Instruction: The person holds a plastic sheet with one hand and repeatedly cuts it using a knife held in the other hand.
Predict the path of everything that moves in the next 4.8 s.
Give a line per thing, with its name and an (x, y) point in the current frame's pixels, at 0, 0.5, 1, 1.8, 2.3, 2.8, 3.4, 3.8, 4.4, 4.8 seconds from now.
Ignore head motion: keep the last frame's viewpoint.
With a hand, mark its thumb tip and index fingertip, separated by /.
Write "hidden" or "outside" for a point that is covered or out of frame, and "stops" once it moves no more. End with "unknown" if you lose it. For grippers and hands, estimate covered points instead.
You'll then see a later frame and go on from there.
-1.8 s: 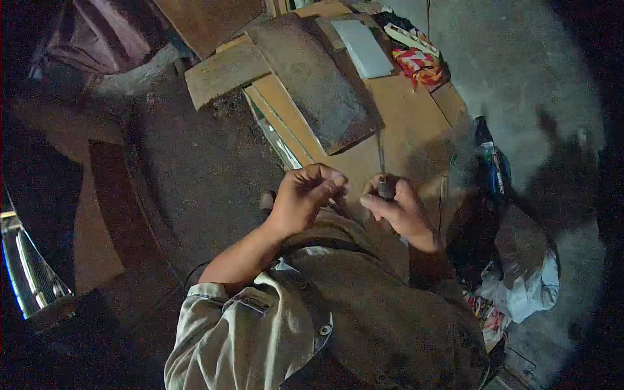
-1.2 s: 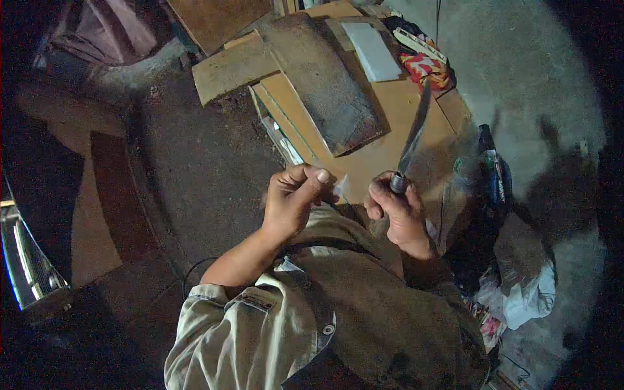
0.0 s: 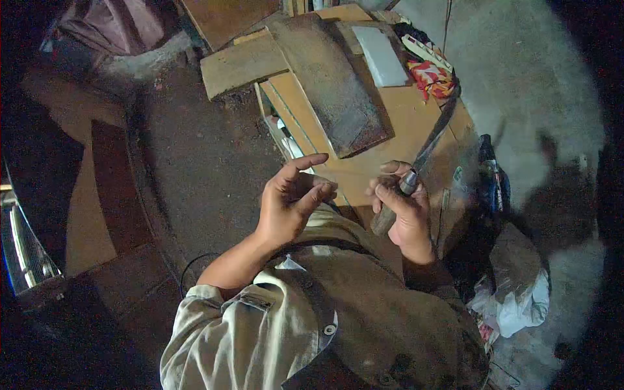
wooden-handled knife: (420, 164) (424, 163) (426, 157) (415, 155) (398, 156) (396, 158) (382, 202) (381, 198) (359, 191) (407, 185)
small clear plastic sheet: (353, 185) (362, 178) (350, 182) (348, 186) (350, 207) (347, 192) (319, 169) (313, 192) (334, 219) (343, 206)
left hand: (326, 187)/(323, 159) (328, 186)/(326, 160) (325, 177)/(327, 178) (326, 183)/(328, 183) (336, 196)/(337, 191) (338, 186)/(337, 195) (306, 155)/(314, 166) (316, 169)/(319, 177) (338, 205)/(338, 202) (338, 193)/(339, 194)
right hand: (381, 184)/(386, 167) (380, 181)/(389, 163) (373, 180)/(394, 152) (367, 180)/(384, 154) (361, 187)/(374, 157) (364, 186)/(373, 162) (396, 225)/(403, 219) (391, 216)/(399, 208) (374, 211)/(378, 192) (384, 191)/(387, 180)

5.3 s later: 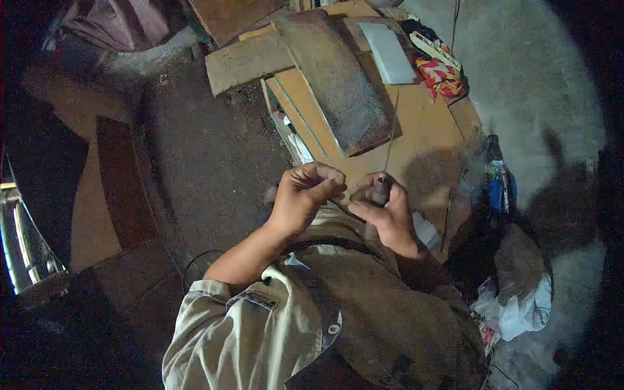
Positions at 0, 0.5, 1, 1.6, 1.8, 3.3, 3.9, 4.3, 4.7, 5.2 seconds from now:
wooden-handled knife: (386, 168) (413, 159) (401, 157) (397, 194) (397, 197) (387, 165) (383, 161) (384, 110) (374, 93) (428, 122)
small clear plastic sheet: (346, 200) (358, 191) (350, 205) (334, 172) (332, 173) (359, 210) (355, 193) (358, 142) (356, 110) (357, 120)
left hand: (339, 182)/(340, 182) (337, 188)/(339, 188) (345, 195)/(345, 196) (320, 169)/(323, 172) (317, 169)/(320, 170) (346, 222)/(352, 214) (342, 199)/(343, 196) (336, 186)/(335, 178) (328, 188)/(328, 181) (338, 193)/(336, 183)
right hand: (357, 200)/(363, 186) (374, 179)/(385, 162) (368, 181)/(378, 164) (403, 220)/(411, 213) (406, 222)/(418, 215) (361, 191)/(371, 186) (366, 177)/(372, 174) (369, 132)/(375, 129) (362, 108)/(369, 107) (414, 131)/(415, 136)

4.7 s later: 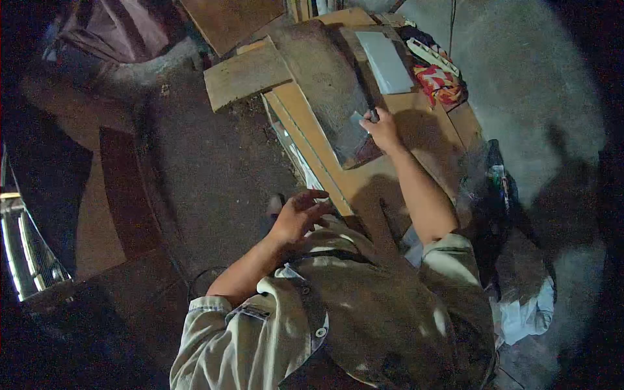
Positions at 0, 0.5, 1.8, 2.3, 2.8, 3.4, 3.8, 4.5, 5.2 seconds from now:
wooden-handled knife: (371, 105) (426, 132) (434, 185) (397, 198) (417, 189) (420, 184) (406, 181) (415, 180) (400, 185)
small clear plastic sheet: hidden hidden (421, 199) (375, 219) (367, 205) (349, 195) (352, 204) (346, 203) (348, 216)
left hand: (326, 204)/(326, 196) (335, 209)/(333, 198) (336, 224)/(339, 220) (366, 217)/(363, 201) (343, 201)/(342, 179) (321, 196)/(329, 197) (325, 202)/(330, 201) (310, 190)/(320, 196) (337, 209)/(339, 210)
right hand: (360, 120)/(366, 119) (411, 143)/(413, 147) (419, 198)/(422, 195) (390, 220)/(395, 212) (388, 212)/(389, 196) (386, 199)/(387, 193) (372, 205)/(373, 197) (381, 200)/(381, 197) (366, 211)/(366, 205)

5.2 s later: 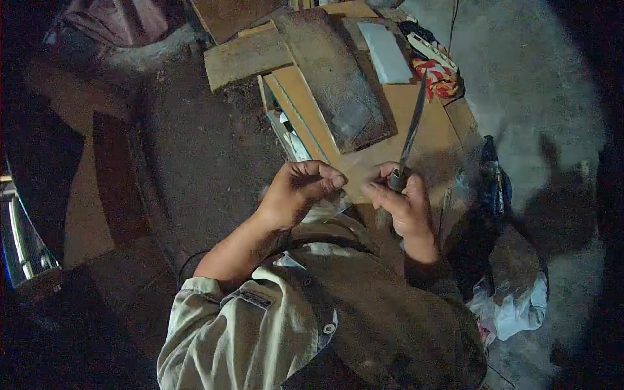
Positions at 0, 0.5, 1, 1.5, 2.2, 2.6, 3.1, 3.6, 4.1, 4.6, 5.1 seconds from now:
wooden-handled knife: (404, 161) (408, 166) (389, 206) (388, 201) (370, 185) (403, 186) (395, 167) (405, 160) (392, 166) (388, 195) (375, 190)
small clear plastic sheet: (351, 191) (340, 181) (326, 165) (326, 182) (345, 211) (349, 203) (352, 192) (356, 189) (349, 200) (318, 183) (334, 209)
left hand: (340, 183)/(341, 185) (333, 174)/(335, 183) (318, 154)/(319, 171) (325, 166)/(330, 174) (344, 202)/(346, 201) (342, 184)/(345, 185) (335, 181)/(338, 180) (335, 195)/(338, 189) (339, 189)/(340, 193) (311, 164)/(314, 169) (336, 197)/(339, 195)
right hand: (370, 186)/(369, 181) (380, 185)/(379, 178) (400, 224)/(412, 220) (399, 217)/(409, 214) (380, 203)/(387, 193) (382, 194)/(382, 191) (364, 191)/(365, 188) (374, 184)/(375, 173) (366, 185)/(366, 171) (395, 217)/(403, 214) (384, 211)/(396, 202)

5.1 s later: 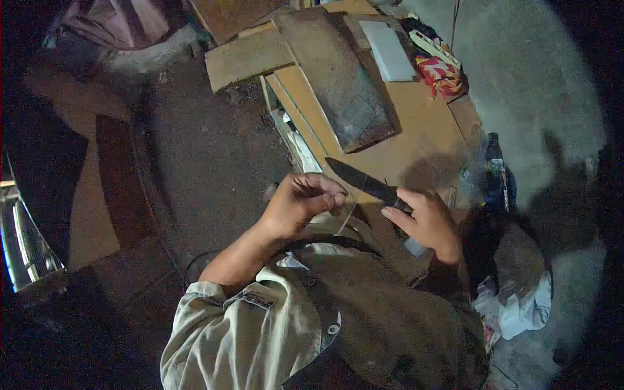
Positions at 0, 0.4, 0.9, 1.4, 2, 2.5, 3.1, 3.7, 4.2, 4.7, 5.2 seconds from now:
wooden-handled knife: (378, 190) (362, 188) (392, 181) (401, 122) (390, 102) (467, 170) (448, 168) (448, 167) (461, 178) (470, 178) (420, 175)
small clear plastic sheet: (336, 212) (343, 224) (351, 216) (367, 127) (365, 113) (356, 117) stops
small clear plastic sheet: hidden hidden hidden hidden hidden hidden hidden (434, 167) (441, 175) (440, 175) (386, 192)
left hand: (339, 198)/(342, 196) (344, 212)/(343, 213) (352, 210)/(353, 209) (341, 182)/(343, 176) (340, 193)/(340, 185) (347, 194)/(346, 189) (349, 198)/(349, 191) (347, 200)/(347, 194) (347, 199)/(349, 194) (367, 193)/(369, 184) (372, 186)/(371, 182)
right hand: (388, 211)/(400, 203) (378, 207)/(387, 195) (378, 187)/(378, 183) (382, 127)/(384, 128) (374, 109)/(380, 110) (453, 169)/(453, 169) (433, 176)/(440, 177) (434, 175)/(443, 174) (446, 185)/(452, 182) (449, 183)/(456, 174) (400, 203)/(406, 187)

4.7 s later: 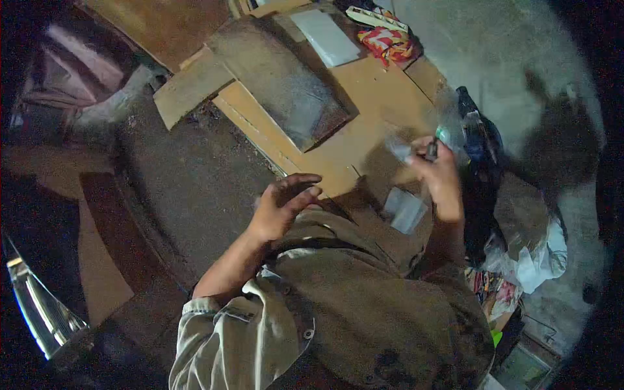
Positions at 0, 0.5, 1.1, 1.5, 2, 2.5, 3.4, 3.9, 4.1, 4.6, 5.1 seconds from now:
wooden-handled knife: (434, 144) (369, 159) (378, 152) (378, 144) (370, 142) (349, 136) (318, 156) (345, 131) (345, 131) (345, 134) (345, 142)
small clear plastic sheet: (400, 150) (335, 186) (309, 178) (311, 179) (297, 181) (295, 172) (277, 193) (283, 178) (283, 179) (286, 177) (288, 185)
left hand: (316, 193)/(320, 182) (316, 185)/(316, 181) (282, 174)/(284, 158) (278, 180)/(284, 175) (265, 182)/(271, 186) (274, 191)/(278, 190) (255, 177)/(261, 175) (251, 177)/(259, 184) (247, 176)/(259, 184) (260, 193)/(259, 185) (256, 206)/(266, 191)
right hand: (411, 156)/(417, 144) (355, 194)/(358, 175) (350, 183)/(345, 160) (335, 174)/(341, 166) (331, 165)/(335, 160) (314, 167)/(318, 157) (287, 195)/(295, 175) (308, 162)/(320, 142) (310, 160)/(318, 142) (320, 154)/(323, 139) (310, 175)/(317, 149)

